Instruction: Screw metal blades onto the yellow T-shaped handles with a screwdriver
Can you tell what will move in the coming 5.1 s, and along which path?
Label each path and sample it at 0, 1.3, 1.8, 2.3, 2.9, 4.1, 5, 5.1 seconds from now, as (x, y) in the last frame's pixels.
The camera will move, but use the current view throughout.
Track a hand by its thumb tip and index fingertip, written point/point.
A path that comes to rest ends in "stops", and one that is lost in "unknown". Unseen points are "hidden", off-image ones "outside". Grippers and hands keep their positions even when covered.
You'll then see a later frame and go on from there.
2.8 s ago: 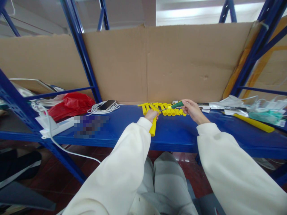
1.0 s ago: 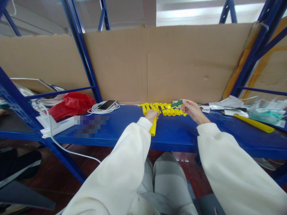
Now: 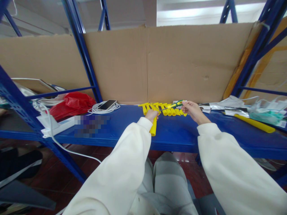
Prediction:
yellow T-shaped handle: (154, 123) (154, 122) (153, 122) (154, 121) (155, 117) (163, 112) stops
green and yellow screwdriver: (175, 105) (175, 105) (177, 104) (171, 112) (170, 116) stops
left hand: (159, 113)/(159, 111) (158, 111)/(159, 110) (156, 111)/(156, 109) (156, 109)/(156, 107) (158, 108)/(156, 101) (160, 116)/(167, 112) stops
right hand: (181, 101)/(184, 105) (177, 101)/(183, 105) (182, 98)/(186, 102) (174, 109)/(177, 110) (171, 117)/(177, 119) (190, 115)/(188, 114) unknown

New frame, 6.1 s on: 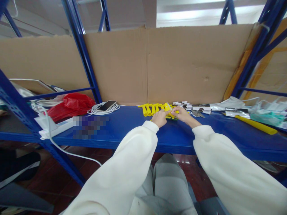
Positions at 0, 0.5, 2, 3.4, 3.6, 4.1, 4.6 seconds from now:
yellow T-shaped handle: (166, 110) (167, 110) (167, 108) (168, 111) (166, 108) (162, 119) (162, 119)
left hand: (163, 116)/(170, 110) (163, 116)/(170, 110) (164, 114)/(170, 110) (163, 118)/(172, 111) (163, 114)/(170, 105) (169, 117)/(167, 106) (169, 116)/(167, 106)
right hand: (170, 112)/(172, 113) (169, 111)/(173, 112) (169, 111)/(171, 111) (177, 109)/(176, 111) (192, 111)/(189, 110) (196, 116)/(195, 115) (194, 115)/(194, 116)

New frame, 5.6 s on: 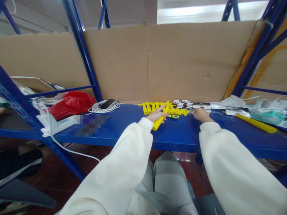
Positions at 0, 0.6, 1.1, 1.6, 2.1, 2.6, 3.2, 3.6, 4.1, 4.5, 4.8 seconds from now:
yellow T-shaped handle: (161, 118) (164, 117) (164, 119) (164, 119) (164, 118) (159, 112) (156, 113) (156, 113) (157, 114) stops
green and yellow screwdriver: (172, 116) (172, 116) (172, 116) (172, 116) (172, 116) (172, 116) (171, 115) (173, 110) (180, 103) stops
left hand: (168, 115)/(166, 105) (171, 115)/(170, 105) (171, 117)/(170, 106) (171, 118)/(171, 106) (172, 115)/(172, 102) (164, 107)/(159, 97) (160, 108)/(156, 100) (161, 108)/(156, 101) (161, 111)/(160, 103) stops
right hand: (192, 112)/(191, 113) (172, 104)/(173, 106) (172, 106)/(174, 108) (172, 106)/(175, 107) (174, 103)/(172, 104) (172, 114)/(175, 114) (173, 118)/(173, 115) (172, 108)/(176, 107) (187, 96)/(187, 100) stops

